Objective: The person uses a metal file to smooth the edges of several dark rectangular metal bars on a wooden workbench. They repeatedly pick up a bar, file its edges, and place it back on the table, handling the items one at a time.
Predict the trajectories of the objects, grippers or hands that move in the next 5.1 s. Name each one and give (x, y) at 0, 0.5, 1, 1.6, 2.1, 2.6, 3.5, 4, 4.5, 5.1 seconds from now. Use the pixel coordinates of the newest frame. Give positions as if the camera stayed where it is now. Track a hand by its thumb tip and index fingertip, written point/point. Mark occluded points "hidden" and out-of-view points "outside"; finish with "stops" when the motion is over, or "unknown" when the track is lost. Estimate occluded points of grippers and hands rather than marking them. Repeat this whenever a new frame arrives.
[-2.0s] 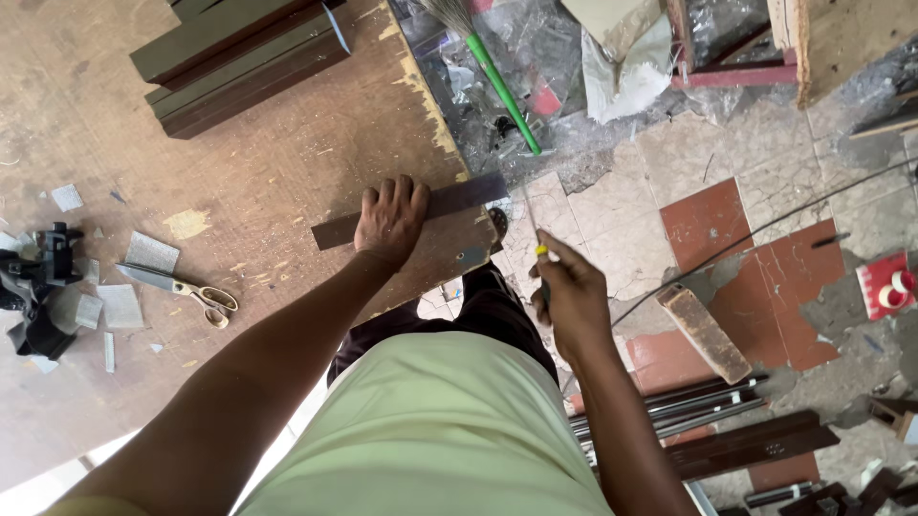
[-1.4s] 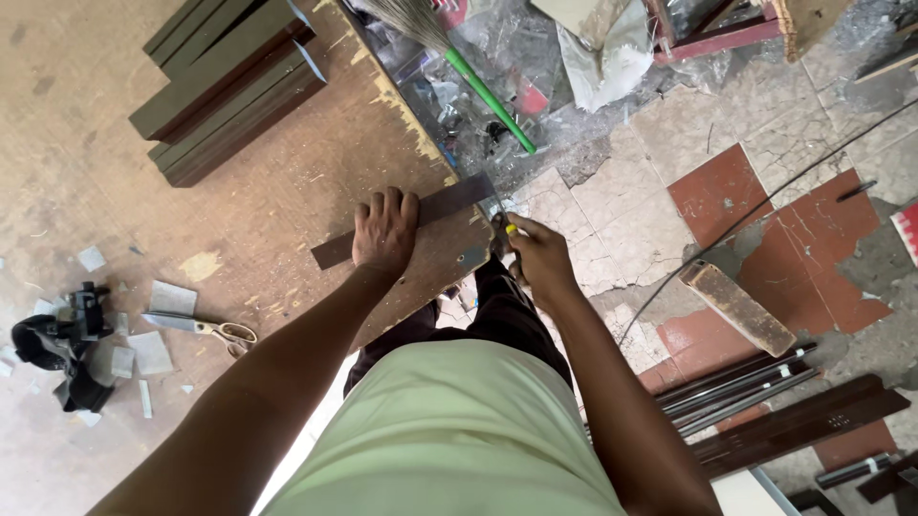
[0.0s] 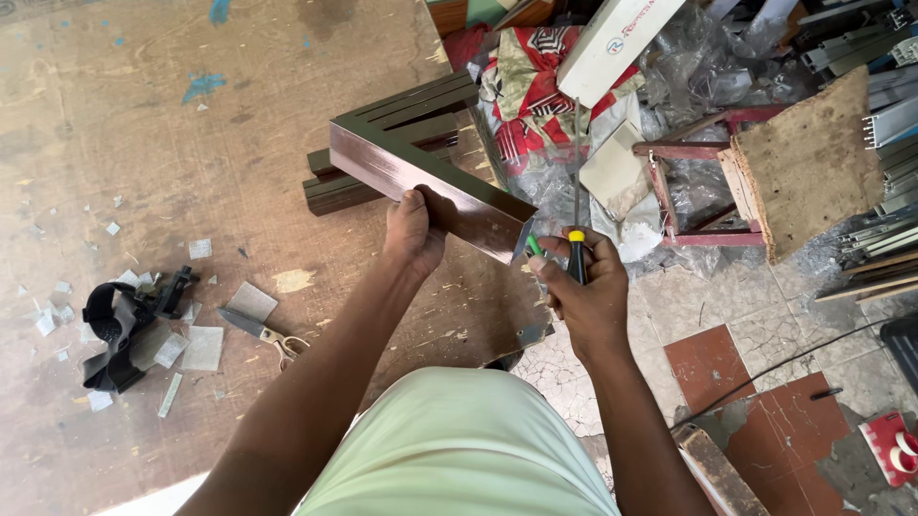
metal file with yellow and black handle: (577, 198) (555, 170) (601, 196) (543, 218) (510, 245) (503, 246) (509, 237) (532, 227) (516, 227) (537, 213)
dark rectangular metal bar: (430, 189) (441, 196) (422, 170) (456, 260) (449, 248) (448, 244) (453, 247) (459, 244) (458, 243) (462, 236)
left hand: (418, 175)/(429, 188) (443, 188)/(450, 191) (454, 195)/(404, 168) (463, 270)/(478, 231) (464, 258)/(465, 226) (473, 255)/(468, 227) (471, 245)/(469, 230) (466, 252)/(467, 226) (465, 250)/(468, 228) (465, 245)/(471, 219)
right hand: (537, 260)/(563, 235) (517, 259)/(554, 219) (538, 238)/(563, 231) (514, 235)/(533, 231) (492, 288)/(508, 255) (493, 270)/(505, 245) (494, 264)/(508, 244) (519, 242)/(526, 232) (511, 252)/(518, 238) (533, 232)/(535, 216)

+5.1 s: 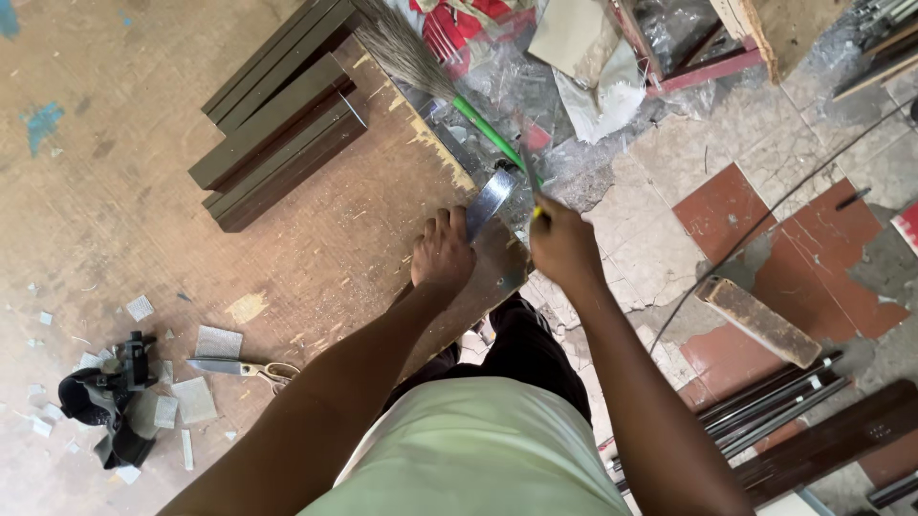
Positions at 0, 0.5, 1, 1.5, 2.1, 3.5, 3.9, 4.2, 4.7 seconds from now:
metal file with yellow and black handle: (534, 191) (572, 177) (634, 111) (689, 180) (709, 195) (505, 210) (509, 209) (474, 108) (502, 139)
dark rectangular metal bar: (453, 236) (462, 241) (531, 230) (521, 228) (516, 233) (425, 274) (452, 214) (460, 225) (432, 207)
left hand: (460, 245)/(458, 214) (458, 235)/(448, 211) (514, 233)/(505, 202) (500, 243)/(486, 200) (491, 264)/(480, 210) (438, 286)/(423, 226) (432, 204)/(414, 180) (440, 215)/(418, 189) (404, 198)/(381, 185)
right hand: (536, 218)/(532, 193) (576, 210)/(575, 182) (620, 167)/(632, 109) (671, 266)/(690, 197) (657, 280)/(671, 257) (490, 205)/(504, 214) (533, 258)/(523, 202) (496, 184)/(481, 126) (513, 210)/(501, 142)

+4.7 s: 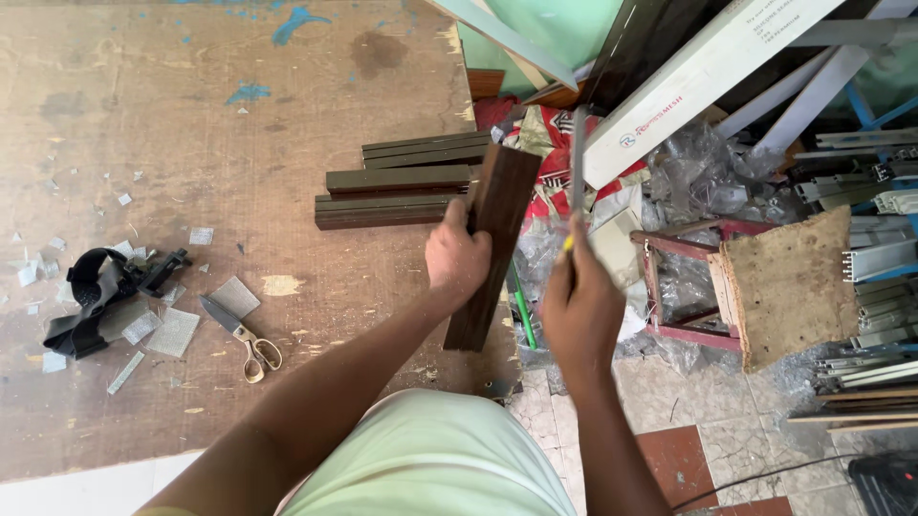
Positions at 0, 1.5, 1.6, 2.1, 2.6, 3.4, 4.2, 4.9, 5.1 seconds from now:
metal file with yellow and black handle: (577, 208) (547, 260) (554, 274) (537, 283) (522, 290) (551, 318) (565, 297) (446, 214) (519, 167)
dark rectangular metal bar: (491, 248) (461, 253) (461, 253) (461, 256) (459, 258) (436, 251) (382, 233) (429, 230) (417, 207)
left hand: (477, 231)/(468, 216) (474, 258)/(482, 235) (477, 255)/(485, 231) (474, 260)/(482, 234) (470, 265)/(479, 241) (445, 266)/(466, 229) (396, 272)/(384, 237) (423, 252)/(411, 218) (420, 247)/(414, 223)
right hand: (560, 254)/(575, 210) (542, 272)/(551, 258) (543, 297)/(553, 280) (531, 299)/(538, 283) (522, 302)/(525, 291) (551, 333)/(553, 321) (565, 317)/(568, 295) (479, 281)/(471, 234) (518, 221)/(523, 177)

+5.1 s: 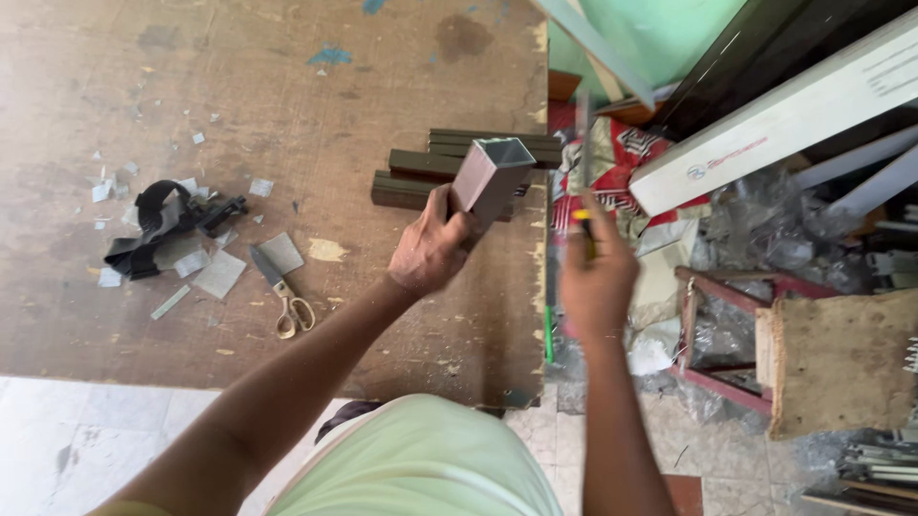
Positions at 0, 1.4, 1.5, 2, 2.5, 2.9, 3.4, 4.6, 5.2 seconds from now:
metal file with yellow and black handle: (584, 183) (545, 298) (557, 295) (596, 274) (626, 295) (620, 290) (598, 334) (682, 343) (577, 276)
dark rectangular metal bar: (473, 201) (428, 236) (426, 231) (442, 192) (453, 186) (465, 186) (459, 184) (462, 208) (517, 248)
left hand: (467, 239)/(467, 216) (446, 259)/(463, 226) (444, 253)/(463, 221) (472, 222)/(498, 195) (480, 223)/(514, 196) (489, 224)/(532, 192) (493, 220)/(526, 201) (479, 226)/(501, 180) (517, 259)/(533, 220)
right hand: (570, 236)/(585, 194) (562, 333)/(563, 305) (577, 328)/(577, 299) (616, 308)/(608, 273) (637, 316)/(631, 282) (640, 324)/(637, 287) (622, 362)/(617, 323) (684, 382)/(698, 351) (556, 305)/(577, 284)

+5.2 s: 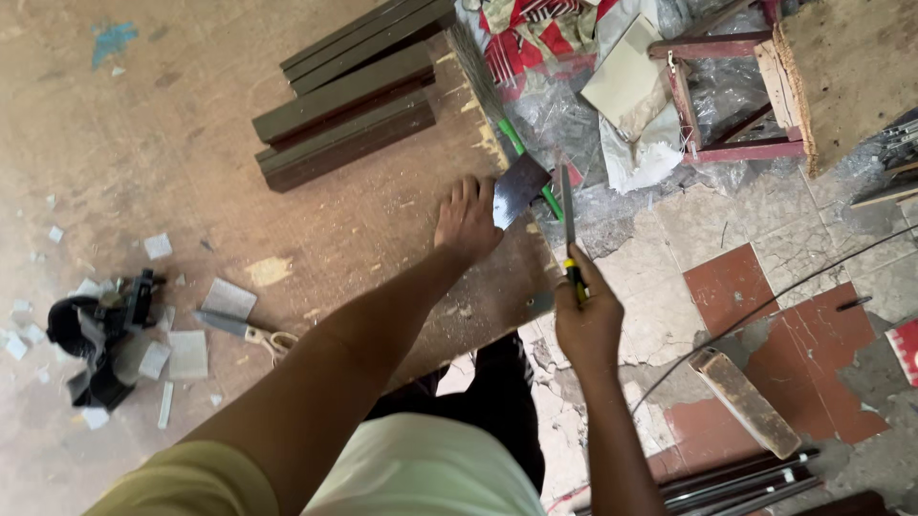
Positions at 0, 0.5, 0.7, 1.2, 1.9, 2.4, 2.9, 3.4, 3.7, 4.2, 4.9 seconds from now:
metal file with yellow and black handle: (569, 236) (552, 172) (529, 193) (659, 233) (688, 248) (595, 239) (563, 210) (573, 245) (559, 225) (600, 282) (621, 308)
dark rectangular metal bar: (488, 218) (472, 228) (473, 224) (485, 239) (508, 229) (483, 248) (479, 248) (482, 236) (482, 242) (441, 243) (495, 267)
left hand: (494, 228)/(488, 179) (488, 235)/(477, 183) (491, 234)/(480, 180) (499, 235)/(499, 187) (519, 225)/(522, 200) (494, 257)/(487, 223) (490, 253)/(483, 218) (479, 244)/(476, 226) (483, 253)/(477, 233) (434, 249)/(427, 241) (506, 272)/(525, 232)
right hand: (563, 281)/(573, 244) (551, 195)/(555, 174) (531, 224)/(535, 198) (639, 261)/(663, 238) (668, 284)/(690, 253) (597, 281)/(599, 251) (565, 230)/(567, 207) (574, 282)/(578, 253) (560, 250)/(563, 230) (598, 314)/(603, 286) (618, 340)/(625, 313)

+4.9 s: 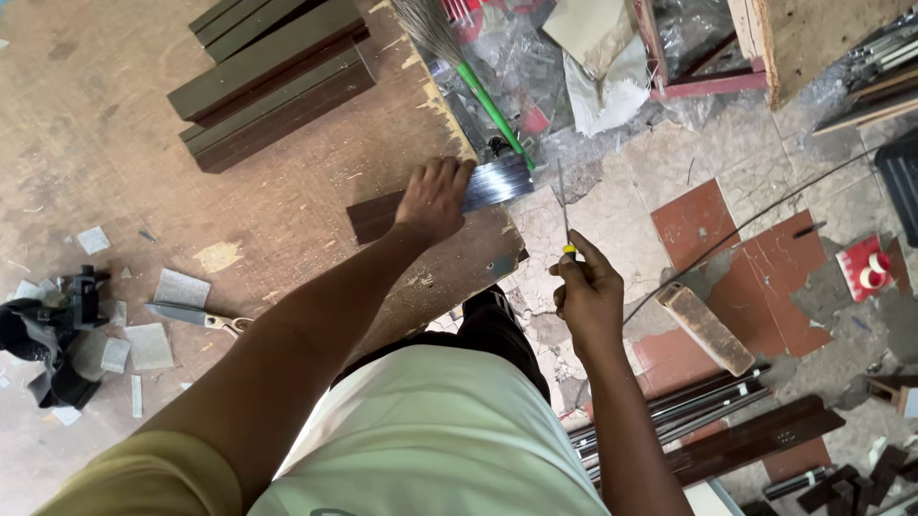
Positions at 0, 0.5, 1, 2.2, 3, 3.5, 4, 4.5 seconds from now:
metal file with yellow and black handle: (567, 229) (559, 213) (577, 202) (595, 170) (478, 54) (477, 95) (548, 108) (571, 5)
dark rectangular metal bar: (440, 199) (451, 202) (457, 206) (408, 148) (391, 123) (390, 129) (395, 124) (475, 124)
left hand: (453, 203)/(468, 158) (467, 217)/(477, 167) (469, 221)/(480, 170) (426, 156)/(425, 104) (410, 133)/(395, 92) (414, 136)/(395, 96) (412, 122)/(402, 82) (462, 123)/(462, 54)
right hand: (564, 263)/(571, 234) (558, 225)/(557, 207) (581, 219)/(575, 197) (592, 216)/(597, 181) (481, 87)/(484, 55) (479, 131)/(484, 100) (549, 149)/(552, 115) (571, 66)/(573, 15)

